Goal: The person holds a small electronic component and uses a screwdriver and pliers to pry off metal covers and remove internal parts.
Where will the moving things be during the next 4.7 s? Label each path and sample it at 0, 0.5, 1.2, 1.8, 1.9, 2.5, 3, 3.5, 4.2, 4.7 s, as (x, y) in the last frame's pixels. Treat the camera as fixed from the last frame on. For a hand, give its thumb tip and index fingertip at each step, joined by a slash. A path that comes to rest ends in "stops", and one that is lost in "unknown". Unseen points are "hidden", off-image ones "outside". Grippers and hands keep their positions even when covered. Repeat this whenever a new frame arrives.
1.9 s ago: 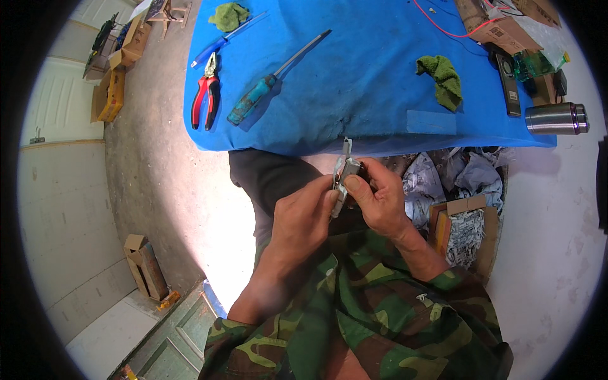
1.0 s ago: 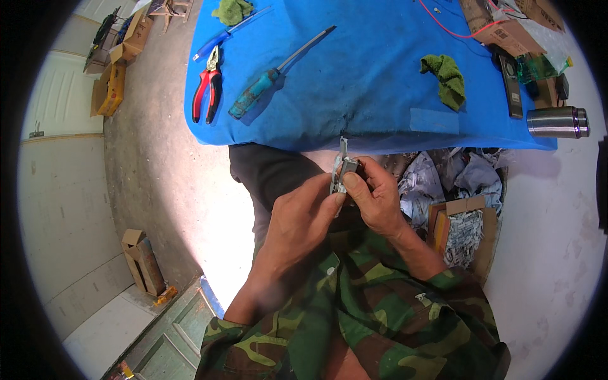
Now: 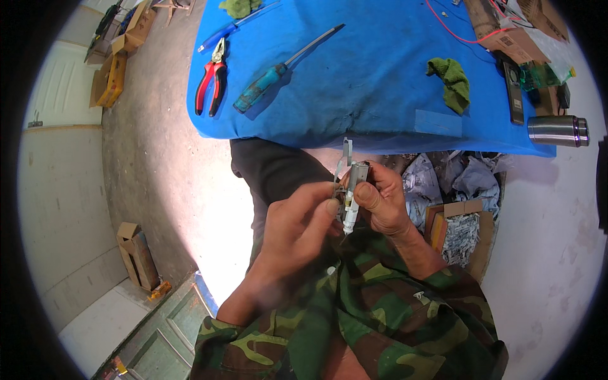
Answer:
small metal electronic component: (354, 188) (348, 182) (346, 171) (340, 168) (344, 169) (374, 159) (380, 152) (380, 138) (376, 142) (373, 139)
teal-handled screwdriver: (281, 69) (281, 69) (281, 69) (281, 69) (281, 69) (281, 69) (279, 92) (287, 223) (294, 215) (295, 206)
thin metal cover plate: (342, 165) (337, 160) (341, 164) (334, 163) (339, 161) (373, 154) (379, 147) (375, 130) (370, 132) (367, 129)
left hand: (333, 202)/(338, 191) (328, 190)/(333, 181) (330, 198)/(331, 180) (324, 193)/(327, 177) (328, 194)/(329, 178) (272, 113)/(255, 95) (266, 113)/(256, 104) (273, 248)/(261, 224) (285, 237)/(274, 215) (286, 227)/(276, 207)
right hand: (356, 188)/(345, 183) (347, 179)/(339, 170) (337, 179)/(336, 172) (336, 178)/(334, 173) (337, 176)/(336, 172) (386, 146)/(372, 149) (379, 153)/(370, 140) (374, 145)/(378, 132) (366, 152)/(379, 140) (365, 148)/(377, 137)

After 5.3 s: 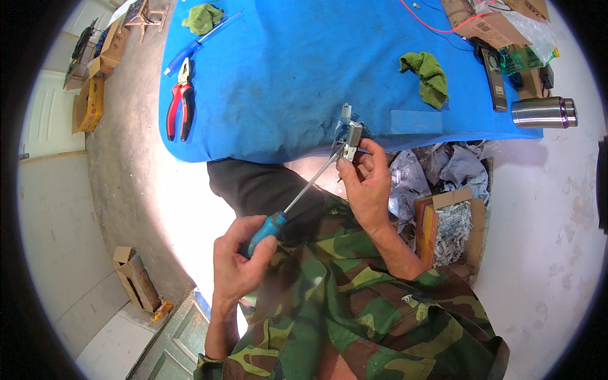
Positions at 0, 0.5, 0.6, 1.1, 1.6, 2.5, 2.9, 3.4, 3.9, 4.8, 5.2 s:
small metal electronic component: (351, 144) (357, 145) (355, 144) (355, 144) (355, 144) (363, 156) (357, 171) (357, 175) (350, 170) (360, 160) (371, 157)
teal-handled screwdriver: (279, 218) (283, 221) (281, 220) (281, 217) (283, 224) (291, 234) (292, 248) (291, 250) (284, 250) (290, 255) (251, 212)
thin metal cover plate: (341, 130) (347, 129) (345, 129) (344, 127) (347, 127) (367, 147) (364, 157) (364, 160) (355, 158) (365, 148) (365, 152)
left hand: (269, 239)/(263, 223) (274, 242)/(268, 229) (272, 240)/(267, 226) (268, 243)/(262, 216) (274, 247)/(265, 227) (287, 256)/(274, 232) (295, 261)/(294, 240) (295, 265)/(288, 239) (287, 264)/(278, 239) (293, 268)/(287, 248) (256, 231)/(245, 207)
right hand: (343, 160)/(354, 144) (347, 160)/(355, 143) (347, 160)/(354, 143) (348, 160)/(351, 142) (347, 157)/(348, 145) (362, 155)/(351, 140) (361, 162)/(341, 150) (366, 163)/(343, 158) (356, 163)/(341, 158) (369, 151)/(355, 147) (372, 154)/(363, 146)

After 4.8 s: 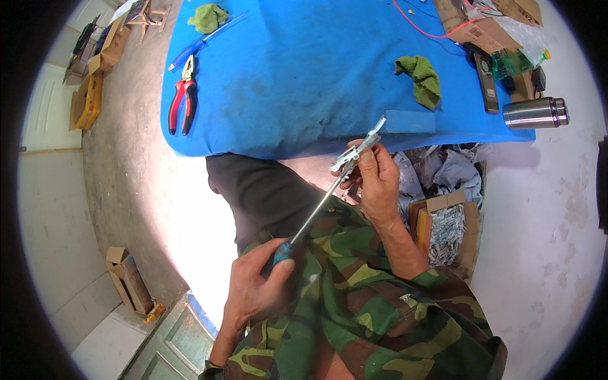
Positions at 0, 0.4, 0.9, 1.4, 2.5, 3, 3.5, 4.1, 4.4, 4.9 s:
small metal electronic component: (356, 157) (367, 154) (356, 158) (341, 155) (290, 176) (287, 181) (281, 188) (282, 185) (296, 174) (303, 177)
teal-handled screwdriver: (287, 249) (249, 205) (260, 95) (244, 79) stops
red and black pliers: (185, 87) (185, 87) (185, 87) (185, 87) (244, 211) (252, 220) (256, 217) (260, 222) stops
thin metal cover plate: (361, 145) (361, 149) (350, 151) (330, 151) (271, 171) (267, 173) (260, 176) (260, 179) (274, 174) (279, 177)
left hand: (290, 262)/(284, 243) (254, 225)/(243, 201) (258, 114)/(249, 94) (200, 103)/(169, 95) (259, 244)/(255, 213) (255, 249)/(241, 215) (258, 243)/(242, 213) (268, 242)/(257, 224) (260, 243)/(247, 220) (259, 250)/(245, 224)
right hand: (365, 149)/(351, 145) (368, 151)/(359, 144) (348, 163)/(347, 155) (331, 168)/(331, 155) (283, 193)/(289, 171) (282, 195)/(289, 173) (279, 195)/(284, 180) (283, 197)/(285, 177) (298, 186)/(292, 172) (294, 184)/(297, 168)

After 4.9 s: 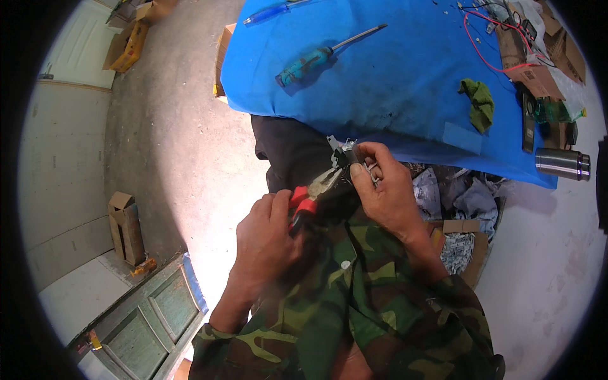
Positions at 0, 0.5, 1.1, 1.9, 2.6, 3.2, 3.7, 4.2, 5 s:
small metal electronic component: (362, 161) (360, 151) (356, 166) (361, 185) (366, 172) (382, 150) (382, 152) (385, 176) (398, 173)
red and black pliers: (304, 199) (311, 201) (306, 212) (306, 218) (306, 204) (334, 184) (330, 188) (323, 199) (324, 198)
thin metal cover plate: (339, 155) (344, 156) (345, 165) (345, 175) (346, 160) (368, 145) (367, 149) (367, 160) (367, 164)
left hand: (294, 224)/(289, 194) (301, 225)/(297, 193) (290, 236)/(295, 205) (298, 237)/(306, 213) (294, 223)/(298, 200) (319, 211)/(318, 182) (317, 213)/(315, 183) (310, 222)/(316, 196) (314, 217)/(318, 197)
right hand: (353, 165)/(357, 151) (351, 156)/(359, 150) (357, 163)/(354, 177) (363, 168)/(350, 192) (363, 175)/(356, 162) (375, 156)/(378, 148) (376, 157)/(380, 151) (382, 169)/(372, 164) (402, 160)/(383, 159)

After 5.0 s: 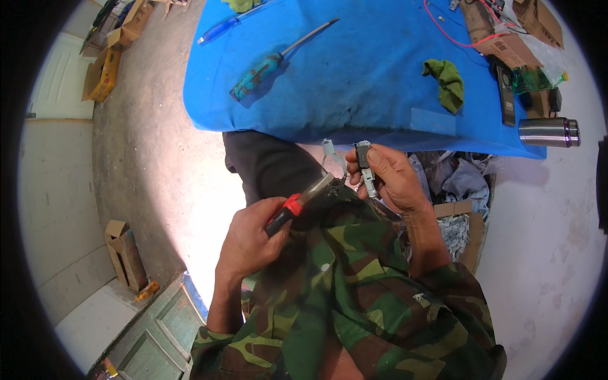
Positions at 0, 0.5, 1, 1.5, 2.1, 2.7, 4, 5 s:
small metal electronic component: (366, 168) (371, 165) (459, 225) (436, 235) (391, 185) (372, 183) (341, 186) (344, 183)
red and black pliers: (294, 204) (303, 203) (307, 199) (304, 192) (323, 203) (298, 162) (215, 87) (215, 87)
small black plastic insert: hidden hidden hidden hidden (391, 174) (369, 170) (332, 174) (285, 166)
left hand: (287, 224)/(289, 203) (305, 223)/(304, 200) (308, 214)/(308, 199) (308, 207)/(307, 194) (324, 224)/(322, 197) (304, 183)/(293, 157) (321, 177)/(322, 159) (274, 159)/(274, 157)
right hand: (367, 155)/(349, 156) (353, 174)/(352, 166) (451, 219)/(451, 219) (443, 220)/(442, 218) (398, 181)/(384, 163) (375, 181)/(366, 159) (344, 182)/(327, 168) (353, 172)/(328, 166)

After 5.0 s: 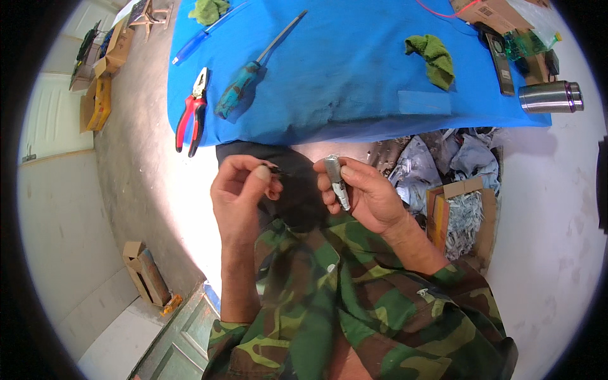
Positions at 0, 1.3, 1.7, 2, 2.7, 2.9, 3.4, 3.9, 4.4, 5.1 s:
small metal electronic component: (336, 180) (366, 174) (347, 187) (337, 195) (344, 200) (341, 201) (329, 206) (337, 204) (327, 205) (325, 206)
left hand: (261, 167)/(261, 165) (342, 169)/(338, 149) (341, 199)/(338, 180) (326, 196)/(323, 187) (316, 202)/(314, 182) (322, 207)/(316, 182) (315, 188)/(319, 189) (315, 208)/(313, 190) (309, 207)/(313, 198) (308, 213)/(312, 201)
right hand: (344, 168)/(318, 165) (371, 177)/(356, 165) (354, 197)/(338, 181) (348, 203)/(330, 189) (350, 197)/(329, 191) (345, 199)/(326, 193) (339, 209)/(322, 199) (340, 197)/(320, 196) (333, 206)/(318, 199) (332, 207)/(317, 205)

